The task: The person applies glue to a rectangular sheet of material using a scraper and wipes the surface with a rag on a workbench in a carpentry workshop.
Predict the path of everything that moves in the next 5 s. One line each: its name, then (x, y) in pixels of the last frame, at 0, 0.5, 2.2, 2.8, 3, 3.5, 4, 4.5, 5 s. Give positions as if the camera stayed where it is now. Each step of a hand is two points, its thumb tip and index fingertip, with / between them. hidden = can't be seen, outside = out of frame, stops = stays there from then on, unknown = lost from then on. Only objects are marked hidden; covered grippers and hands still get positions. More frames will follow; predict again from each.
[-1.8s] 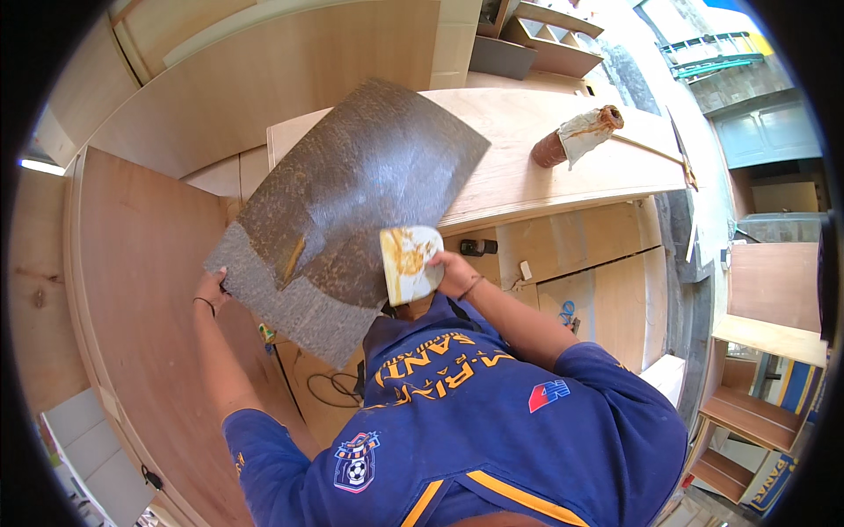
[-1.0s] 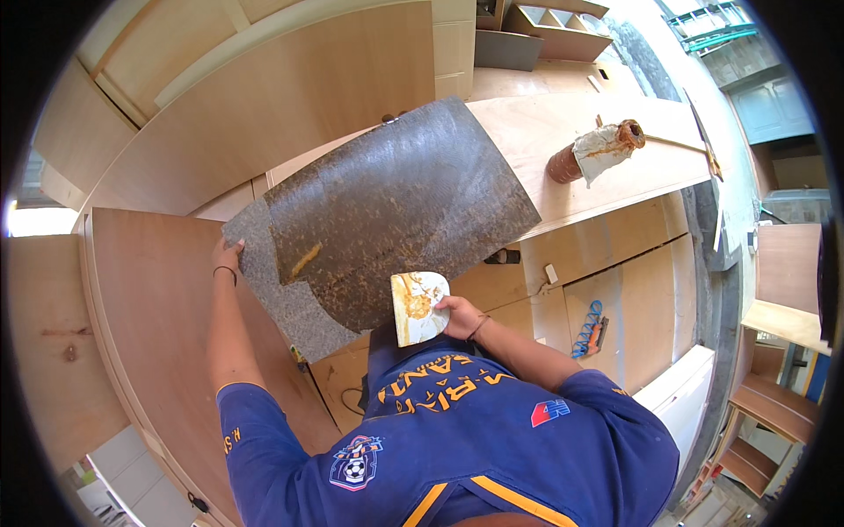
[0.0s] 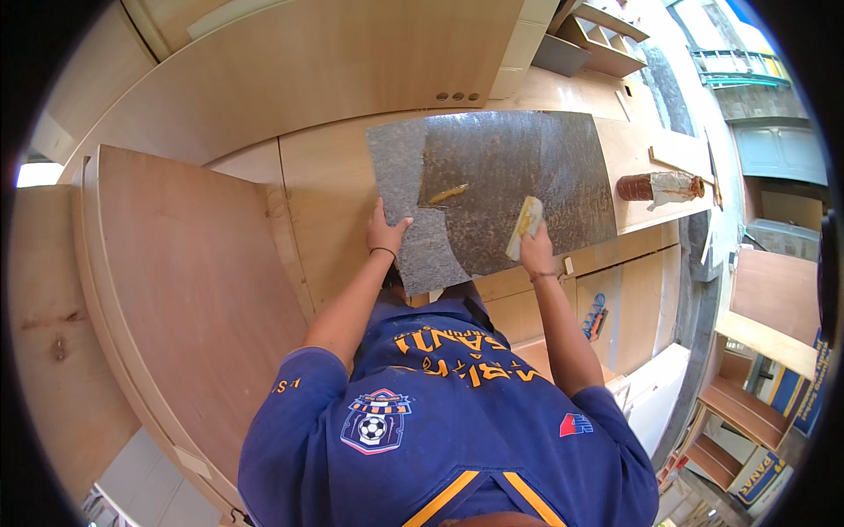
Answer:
white plastic glue scraper: (525, 228) (448, 154) (373, 144) (446, 144) (459, 132) (324, 160) (402, 203) (372, 182) (438, 194)
left hand: (409, 222)/(379, 201) (416, 224)/(384, 203) (415, 251)/(399, 250) (413, 250)/(396, 252) (414, 251)/(398, 253) (412, 249)/(396, 251) (411, 248)/(396, 255) (418, 264)/(402, 270) (419, 274)/(403, 280)
right hand: (527, 234)/(534, 221) (427, 163)/(441, 152) (373, 165)/(382, 155) (445, 143)/(454, 134) (448, 139)/(456, 138) (344, 171)/(338, 161) (426, 228)/(424, 199) (388, 203)/(384, 191) (440, 219)/(440, 200)

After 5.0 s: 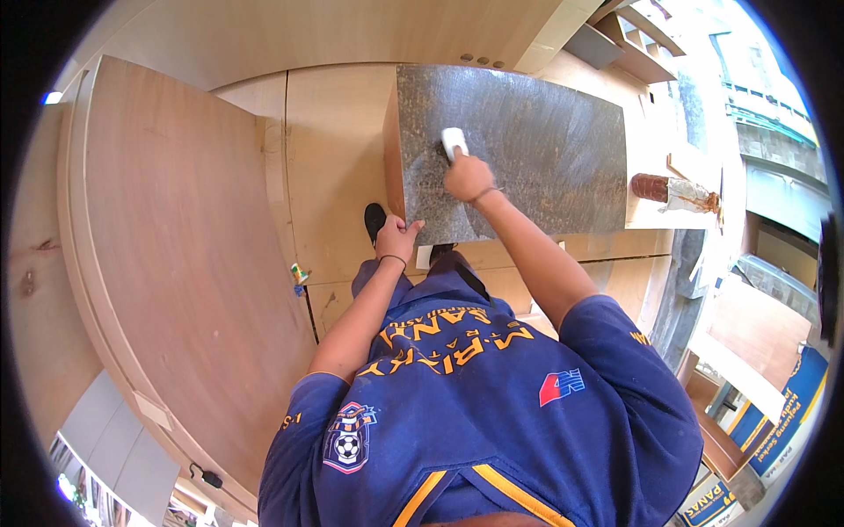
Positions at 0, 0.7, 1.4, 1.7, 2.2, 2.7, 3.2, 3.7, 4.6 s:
dark speckled laminate sheet: (517, 153) (520, 154) (516, 155) (516, 155) (516, 155) (520, 159) (529, 163) (536, 165) (541, 165)
white plastic glue scraper: (455, 145) (435, 215) (398, 244) (439, 212) (461, 202) (475, 216) (500, 227) (508, 190) (533, 237)
left hand: (420, 225)/(401, 230) (408, 234)/(397, 239) (388, 275)/(383, 270) (373, 274)/(367, 267) (395, 239)/(393, 225) (393, 242)/(392, 221) (396, 247)/(392, 223) (394, 246)/(389, 220) (393, 251)/(382, 225)
right hand: (454, 170)/(456, 152) (465, 238)/(452, 210) (424, 261)/(408, 243) (471, 239)/(448, 214) (480, 226)/(462, 206) (499, 236)/(476, 217) (516, 247)/(498, 231) (506, 217)/(505, 192) (547, 251)/(530, 244)

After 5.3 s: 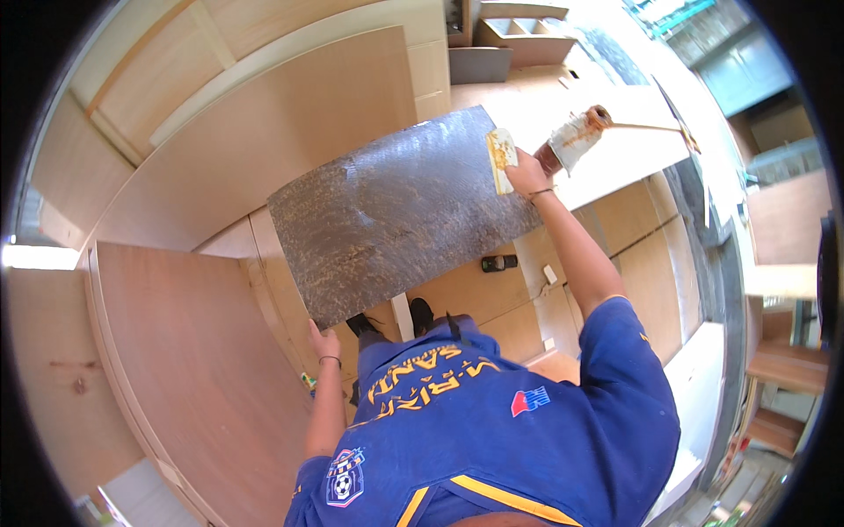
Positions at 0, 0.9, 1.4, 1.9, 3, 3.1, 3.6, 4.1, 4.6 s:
dark speckled laminate sheet: (402, 211) (400, 208) (416, 211) (417, 206) (402, 204) (404, 202) (389, 212) (371, 235) hidden
white plastic glue scraper: (501, 159) (391, 113) (598, 111) (597, 114) (632, 124) (635, 124) (630, 138) hidden hidden
left hand: (329, 330)/(310, 318) (331, 334)/(312, 324) (328, 328)/(309, 319) (328, 328)/(309, 319) (350, 316)/(327, 321) (354, 315)/(330, 318) (359, 324)/(336, 317) (319, 381)/(314, 385) (345, 478)/(349, 475)
right hand: (510, 163)/(508, 152) (421, 127)/(408, 115) (603, 139)/(601, 112) (571, 133)/(592, 130) (610, 139)/(623, 141) (611, 139)/(624, 142) (611, 137)/(641, 152) (383, 271)/(365, 251) (259, 366)/(244, 364)

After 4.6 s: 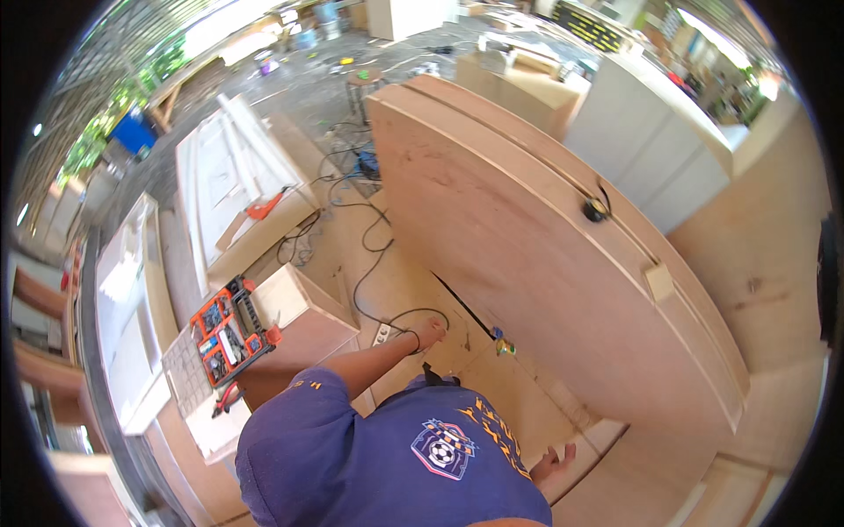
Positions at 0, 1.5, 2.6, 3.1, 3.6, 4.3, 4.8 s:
left hand: (445, 333)/(441, 327) (329, 262)/(324, 264) (286, 221)/(284, 227) (283, 179)/(281, 182) (266, 130)/(267, 134) (266, 96)/(267, 99) (279, 116)/(278, 120)
right hand: (554, 455)/(570, 447) (420, 233)/(410, 230) (386, 152)/(386, 155) (382, 141)/(386, 143) (343, 106)/(345, 107) (346, 99)/(348, 102) (327, 56)/(329, 57)

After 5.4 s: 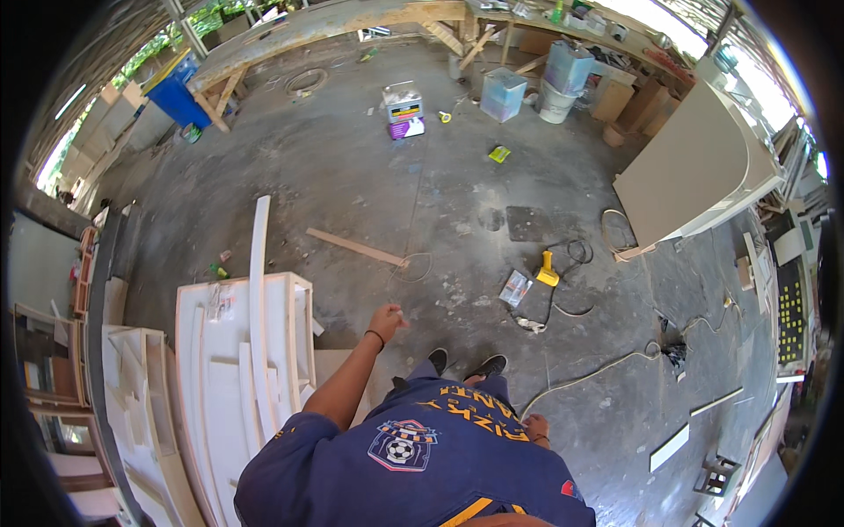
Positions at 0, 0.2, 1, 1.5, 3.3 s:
left hand: (405, 316)/(403, 311) (439, 329)/(434, 324) (530, 287)/(529, 287) (668, 305)/(665, 307) (702, 403)/(699, 401)
right hand: (529, 418)/(529, 414) (533, 411)/(534, 406) (626, 413)/(624, 412) (617, 432)/(612, 432) (684, 484)/(681, 483)

